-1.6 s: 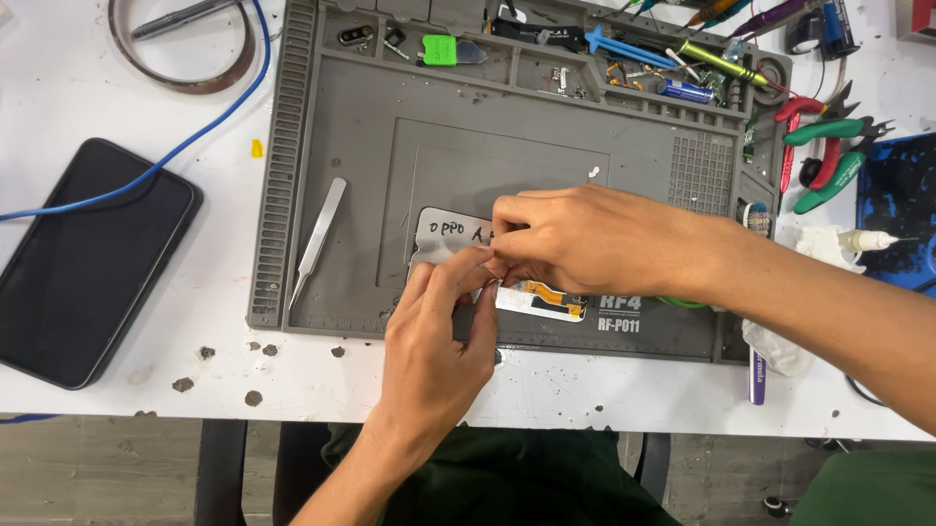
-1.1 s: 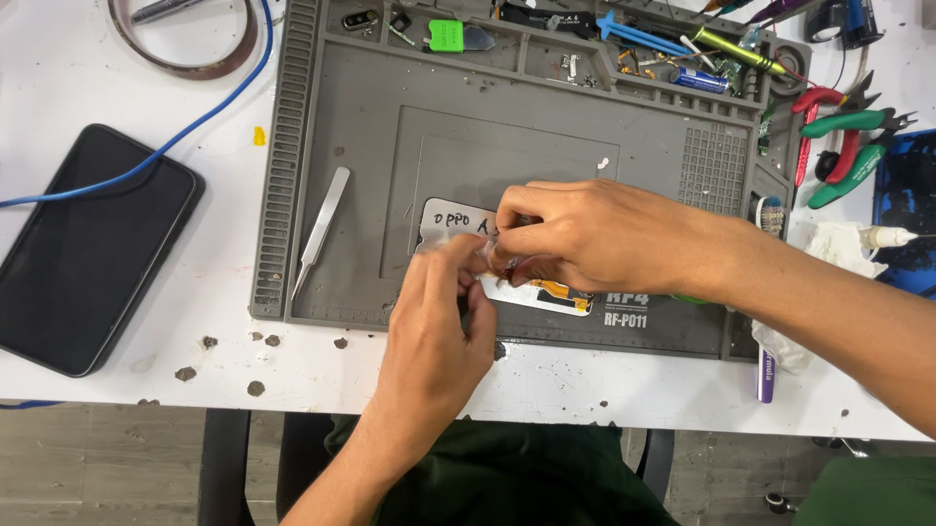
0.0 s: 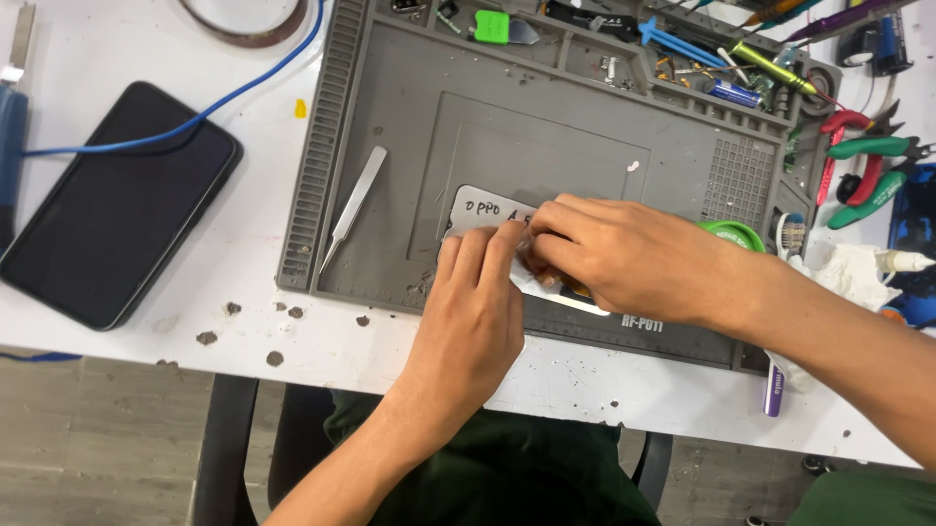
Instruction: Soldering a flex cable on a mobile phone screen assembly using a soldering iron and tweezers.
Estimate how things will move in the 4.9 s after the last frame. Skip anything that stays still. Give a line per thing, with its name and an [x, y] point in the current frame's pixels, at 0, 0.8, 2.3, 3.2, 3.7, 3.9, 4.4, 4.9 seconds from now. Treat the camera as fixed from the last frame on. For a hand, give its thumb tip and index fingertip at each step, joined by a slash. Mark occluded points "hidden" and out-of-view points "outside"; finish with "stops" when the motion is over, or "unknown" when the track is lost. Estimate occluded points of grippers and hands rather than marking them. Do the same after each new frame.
phone screen assembly with orange flex cable: [529, 253] [532, 255] [551, 251] stops
left hand: [493, 282]/[522, 230] [562, 305]/[545, 270] [554, 273]/[547, 281] [551, 270]/[541, 280] [554, 261]/[554, 275] [552, 257]/[550, 272] [547, 256]/[544, 275] [540, 252]/[541, 269]
right hand: [566, 254]/[559, 267] [608, 257]/[566, 276] [580, 278]/[588, 271] [586, 275]/[597, 274] [581, 278]/[591, 285] [581, 281]/[588, 286] [599, 294]/[598, 294] [608, 310]/[611, 306]

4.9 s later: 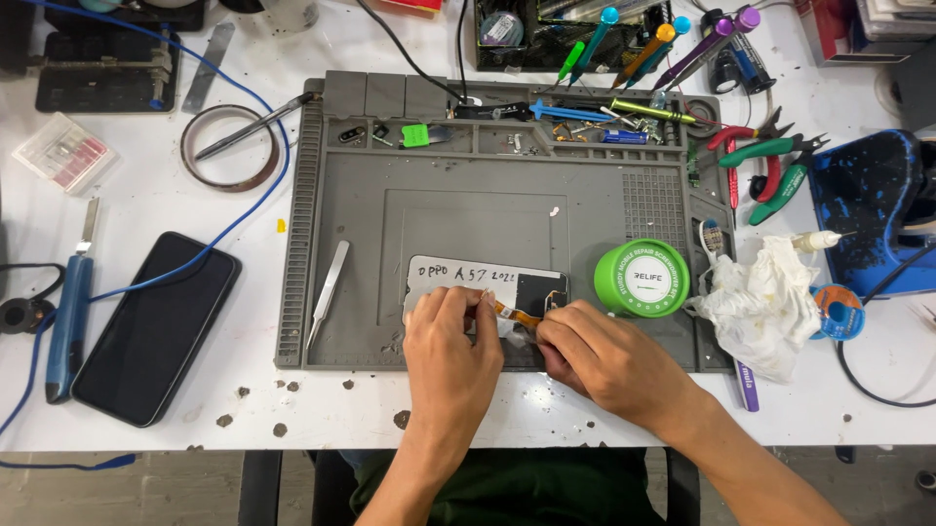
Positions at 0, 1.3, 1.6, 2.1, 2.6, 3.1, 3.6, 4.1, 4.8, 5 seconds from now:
phone screen assembly with orange flex cable: [487, 300] [497, 303] [494, 302] [485, 303] [496, 273] [510, 282] [510, 282] [518, 282] stops
left hand: [483, 300]/[487, 314] [547, 334]/[546, 326] [559, 333]/[554, 328] [469, 341]/[500, 266] [438, 291]/[492, 259] [476, 328]/[518, 303] [506, 322]/[506, 305] [497, 329]/[507, 312] [500, 339]/[506, 308] [505, 340]/[507, 308]
right hand: [545, 338]/[547, 333] [892, 404]/[906, 416] [575, 347]/[566, 353] [568, 342]/[568, 359] [519, 371]/[513, 387] [532, 387]/[517, 392] [556, 374]/[549, 392] [550, 384]/[548, 405] [550, 392]/[547, 404] [551, 394]/[548, 405]

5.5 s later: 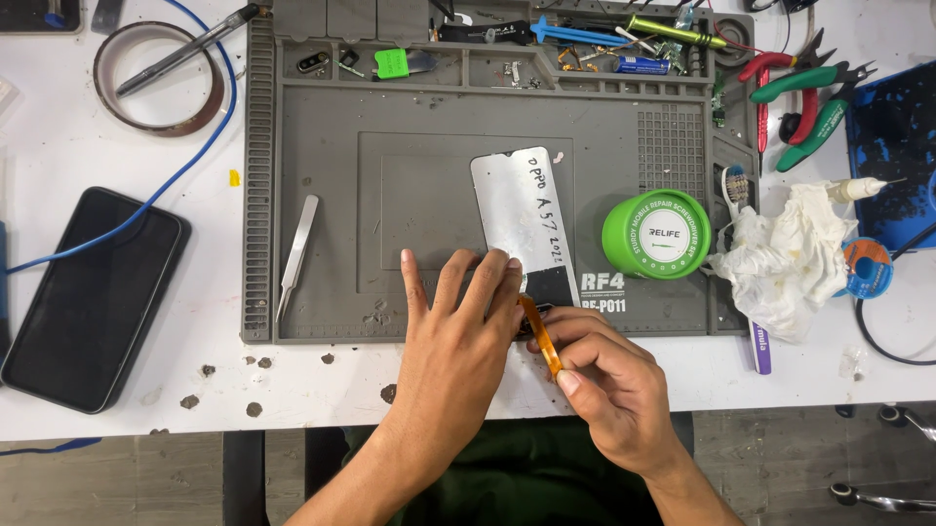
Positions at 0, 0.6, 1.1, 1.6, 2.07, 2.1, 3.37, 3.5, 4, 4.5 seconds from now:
phone screen assembly with orange flex cable: [525, 238] [526, 238] [525, 239] [527, 239] [508, 212] [508, 207] [503, 210] [504, 213] [514, 206] [504, 211]
small flux bottle with white nozzle: [854, 188] [854, 188] [854, 188] [854, 188] [854, 188] [854, 188] [854, 188] [854, 188] [859, 180] [610, 373]
left hand: [505, 307]/[508, 268] [510, 302]/[508, 262] [515, 301]/[507, 264] [517, 304]/[507, 266] [458, 297]/[484, 270] [462, 309]/[482, 283] [489, 351]/[492, 362] [492, 354]/[491, 344] [503, 350]/[496, 299] [495, 351]/[503, 317]
right hand: [564, 370]/[558, 381] [570, 381]/[562, 390] [576, 387]/[570, 397] [580, 390]/[574, 401] [523, 370]/[511, 379] [522, 370]/[511, 379] outside outside [833, 183]/[857, 179] [608, 389]/[625, 340]

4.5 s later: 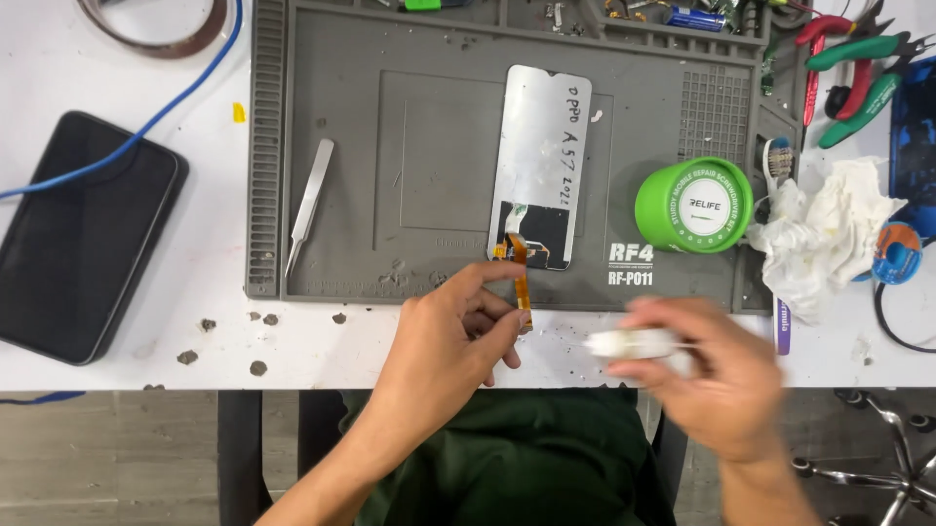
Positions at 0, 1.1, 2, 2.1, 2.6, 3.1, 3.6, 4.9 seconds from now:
small flux bottle with white nozzle: [641, 345] [586, 338] [579, 337] [579, 336] [580, 335] [583, 336] stops
right hand: [634, 360]/[655, 312] [571, 350]/[579, 321] [568, 349]/[571, 325] [568, 348]/[572, 324] [566, 347]/[569, 320] [569, 347]/[572, 321] stops

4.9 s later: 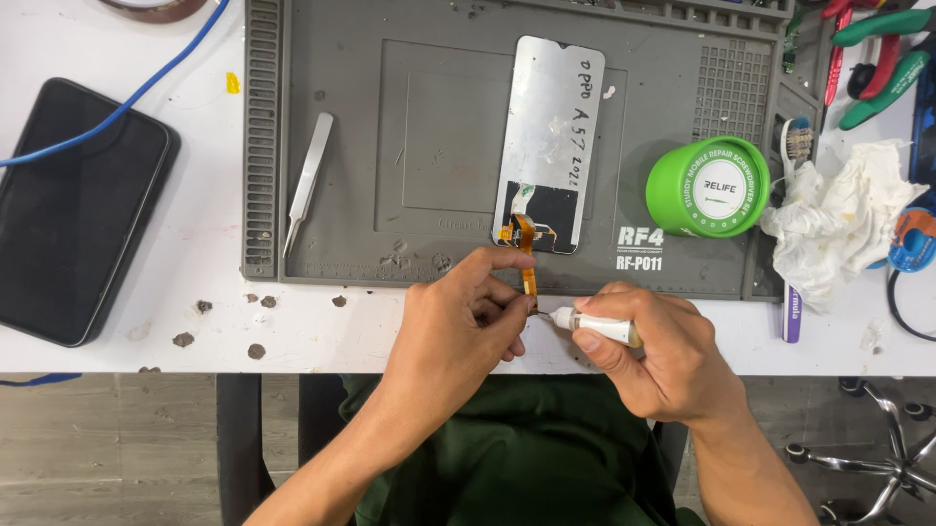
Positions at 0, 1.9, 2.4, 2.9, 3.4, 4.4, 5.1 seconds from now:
small flux bottle with white nozzle: [600, 326] [660, 255] stops
left hand: [526, 305]/[533, 274] [535, 303]/[527, 256] [534, 298]/[513, 273] [532, 321]/[523, 266] [517, 299]/[514, 314] [501, 292]/[512, 307] [564, 230]/[553, 195]
right hand: [584, 337]/[587, 310] outside unknown

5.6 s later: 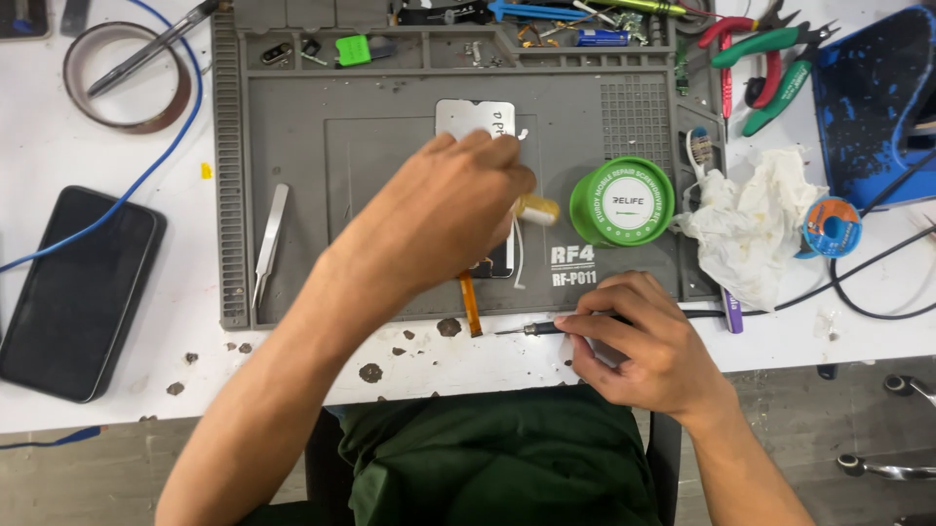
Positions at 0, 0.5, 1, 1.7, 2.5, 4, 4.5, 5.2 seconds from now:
small flux bottle with white nozzle: [535, 209] [576, 152] [620, 91] stops
black corded soldering iron: [588, 324] [580, 321] [564, 318] [545, 324] [548, 330] [525, 330] stops
left hand: [497, 192]/[516, 195] [607, 72]/[650, 62] [445, 322]/[427, 315] [479, 294]/[455, 293] [461, 302]/[437, 298] [439, 324]/[428, 307] [436, 321]/[424, 319] [455, 311]/[451, 319]
right hand: [571, 333]/[563, 324] [554, 334]/[554, 324] [549, 333]/[545, 321] [529, 325]/[535, 327] [539, 324]/[542, 342] [520, 262]/[518, 263] [493, 277]/[494, 278] [472, 286]/[479, 252]

